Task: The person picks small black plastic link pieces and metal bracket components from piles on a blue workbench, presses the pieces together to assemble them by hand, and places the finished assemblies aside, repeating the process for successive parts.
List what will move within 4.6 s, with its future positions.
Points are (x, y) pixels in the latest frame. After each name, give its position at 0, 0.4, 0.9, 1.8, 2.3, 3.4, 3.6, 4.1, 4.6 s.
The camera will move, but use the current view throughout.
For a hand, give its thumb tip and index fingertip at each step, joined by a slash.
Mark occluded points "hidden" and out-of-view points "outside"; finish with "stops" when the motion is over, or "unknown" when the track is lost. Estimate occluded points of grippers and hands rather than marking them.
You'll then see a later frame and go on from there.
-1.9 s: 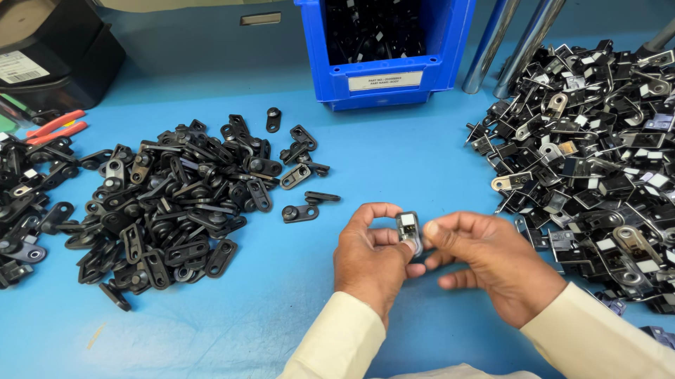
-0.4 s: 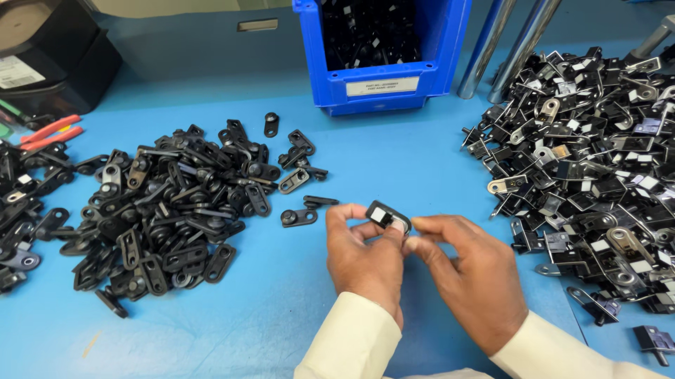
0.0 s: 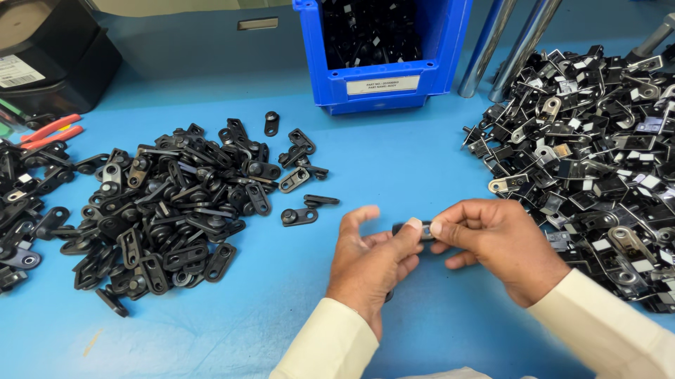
black link and metal bracket assembly: (415, 230) (416, 230) (415, 215) (413, 217) (393, 191) hidden hidden hidden hidden
black plastic link: hidden hidden hidden hidden hidden hidden hidden (416, 295) (406, 277)
metal bracket with black block: (645, 332) (645, 332) (645, 332) (645, 332) (645, 332) (645, 332) (645, 332) (622, 351) (516, 286)
left hand: (410, 229)/(376, 219) (421, 229)/(410, 222) (406, 215)/(405, 215) (402, 205)/(404, 218) (380, 242)/(364, 234) (438, 260)/(437, 277) (426, 268)/(423, 272) (422, 271)/(417, 280) (406, 254)/(395, 255)
right hand: (438, 226)/(434, 234) (435, 230)/(432, 237) (441, 218)/(438, 212) (432, 210)/(423, 208) (408, 170)/(402, 167) (438, 296)/(443, 275) (565, 305)/(565, 295) (637, 376)/(642, 354) (540, 318)/(544, 287)

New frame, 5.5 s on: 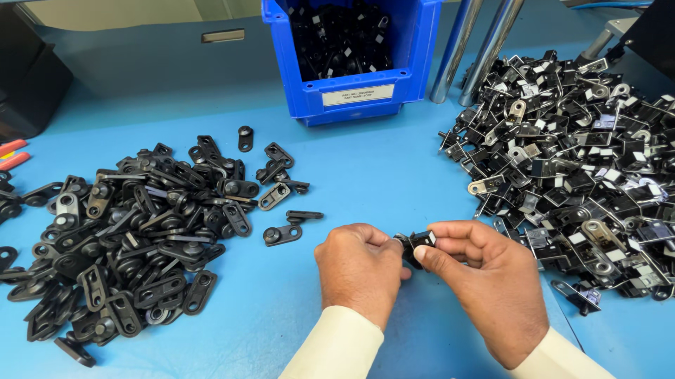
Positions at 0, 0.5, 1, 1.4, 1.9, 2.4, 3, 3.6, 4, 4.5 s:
black plastic link: (405, 249) (420, 259) (418, 246) (417, 237) (419, 241) (400, 238) (413, 245) (406, 236) (391, 224) (387, 228)
metal bracket with black block: (422, 242) (431, 243) (438, 231) (433, 233) (432, 241) (415, 234) (423, 241) (415, 230) (402, 221) (398, 227)
left hand: (394, 241)/(395, 251) (396, 237)/(406, 245) (415, 253)/(414, 245) (427, 250)/(405, 234) (410, 269)/(407, 241) (409, 245)/(390, 225) (413, 251)/(400, 232) (411, 245)/(401, 218) (397, 230)/(378, 212) (398, 222)/(369, 218)
right hand: (424, 257)/(425, 237) (430, 264)/(431, 233) (434, 247)/(430, 227) (443, 233)/(434, 235) (430, 233)/(427, 234) (436, 224)/(428, 236) (431, 240)/(425, 251) (420, 241)/(413, 250) (420, 245)/(417, 236) (420, 240)/(410, 240)

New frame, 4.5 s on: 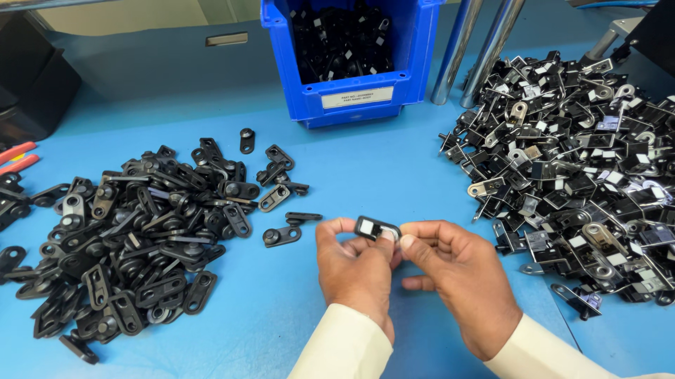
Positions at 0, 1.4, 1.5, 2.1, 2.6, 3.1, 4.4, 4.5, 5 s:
black plastic link: (378, 231) (399, 229) (395, 230) (401, 234) (383, 250) hidden hidden hidden hidden
metal bracket with black block: (378, 231) (402, 229) (398, 230) (403, 233) (387, 249) hidden hidden hidden hidden
black plastic link: (282, 236) (282, 236) (282, 236) (282, 236) (282, 236) (282, 236) (282, 236) (282, 236) (337, 265)
metal bracket with black block: hidden hidden hidden hidden hidden hidden (390, 242) (389, 242) (415, 245)
left hand: (388, 225)/(360, 220) (401, 225)/(398, 228) (400, 226)/(392, 228) (388, 224)/(397, 242) (385, 252)/(376, 242) (264, 240)/(248, 206) (303, 267)/(313, 228) (304, 259)/(294, 234) (328, 261)/(316, 252)
right hand: (411, 242)/(401, 242) (416, 227)/(413, 222) (416, 232)/(415, 221) (423, 226)/(411, 228) (397, 244)/(392, 247) (458, 147)/(449, 136) (397, 249)/(397, 214) (389, 253)/(392, 220) (416, 255)/(414, 229)

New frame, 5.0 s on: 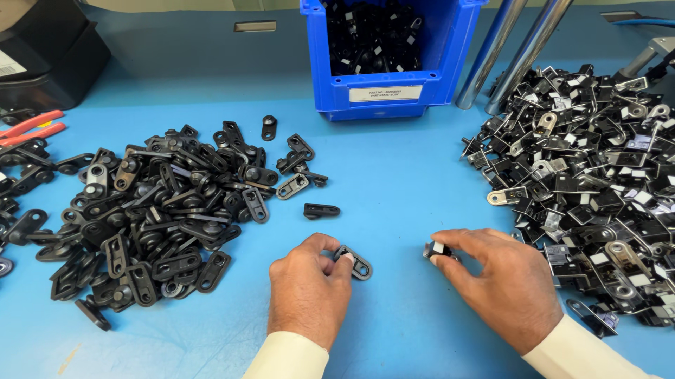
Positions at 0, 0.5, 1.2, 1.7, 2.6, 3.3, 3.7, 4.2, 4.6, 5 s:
black plastic link: (353, 263) (396, 262) (416, 262) (416, 258) (417, 250) (424, 258) (415, 257) (416, 247) (407, 238) (409, 234)
metal bracket with black block: (438, 251) (433, 247) (426, 254) (428, 247) (424, 252) (426, 255) (417, 255) (418, 244) (409, 237) (410, 234)
left hand: (348, 258)/(336, 248) (379, 256)/(378, 265) (399, 252)/(408, 263) (412, 264)/(409, 254) (412, 265)/(406, 246) (433, 265)/(420, 239) (419, 260)/(409, 242) (422, 255)/(417, 225) (412, 243)/(401, 220) (414, 247)/(404, 224)
right hand: (438, 261)/(438, 235) (438, 264)/(438, 242) (427, 266)/(430, 240) (427, 259)/(426, 239) (433, 242)/(433, 240) (438, 243)/(438, 260) (433, 248)/(427, 259) (434, 250)/(428, 263) (430, 251)/(425, 246) (426, 253)/(419, 261)

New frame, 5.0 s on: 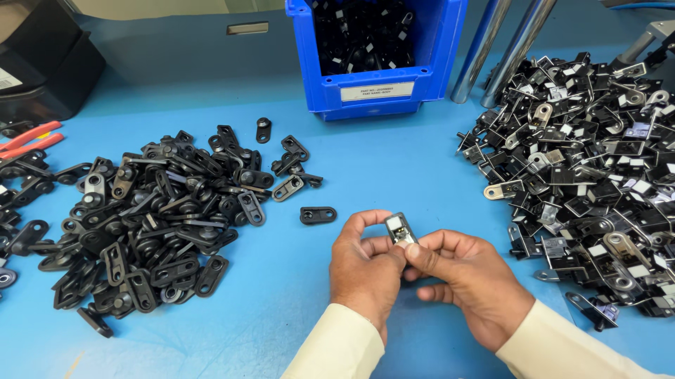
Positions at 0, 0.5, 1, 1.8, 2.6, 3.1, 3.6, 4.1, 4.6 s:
black plastic link: (401, 232) (386, 239) (407, 239) (408, 230) (407, 241) (417, 274) hidden hidden hidden
metal bracket with black block: (401, 232) (386, 239) (412, 239) hidden (407, 240) (417, 271) hidden hidden hidden
black plastic link: (319, 215) (319, 215) (319, 215) (319, 215) (319, 215) (319, 215) (311, 204) (345, 231) (315, 217)
metal bracket with black block: (469, 141) (469, 141) (469, 141) (469, 141) (469, 141) (469, 141) (469, 141) (459, 137) (421, 180)
left hand: (404, 245)/(394, 221) (397, 240)/(371, 234) (404, 224)/(409, 233) (406, 227)/(405, 229) (393, 233)/(403, 241) (388, 248)/(387, 261) (308, 219)/(307, 189) (365, 243)/(354, 234) (316, 232)/(304, 192)
right hand: (417, 250)/(411, 258) (416, 244)/(405, 248) (440, 224)/(429, 241) (420, 221)/(413, 247) (420, 232)/(415, 232) (415, 243)/(415, 249) (480, 175)/(477, 160) (448, 143)/(463, 123) (412, 192)/(412, 170)

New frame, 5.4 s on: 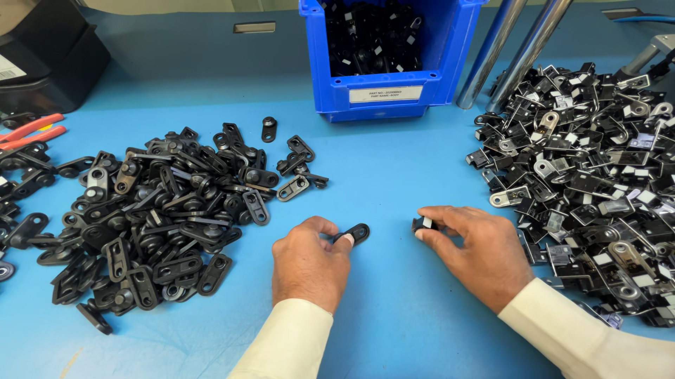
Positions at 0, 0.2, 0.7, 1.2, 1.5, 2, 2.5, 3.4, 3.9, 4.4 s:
black plastic link: (352, 236) (360, 233) (409, 253) (420, 260) (418, 251) (414, 248) (411, 245) (411, 258) (405, 260) (403, 265)
metal bracket with black block: (424, 224) (426, 232) (437, 235) (428, 250) (430, 250) (426, 247) (422, 245) (415, 243) (414, 246) (409, 251)
left hand: (347, 241)/(337, 237) (348, 237)/(346, 226) (396, 243)/(394, 238) (407, 260)/(399, 260) (414, 253)/(402, 257) (412, 264)/(415, 243) (427, 255)/(403, 234) (414, 256)/(398, 239) (393, 246)/(387, 247) (382, 241)/(383, 246)
right hand: (423, 235)/(424, 210) (423, 245)/(424, 216) (445, 251)/(441, 225) (430, 263)/(435, 238) (431, 264)/(433, 236) (424, 249)/(420, 237) (434, 248)/(424, 237) (420, 246)/(419, 231) (410, 250)/(416, 230) (412, 262)/(404, 236)

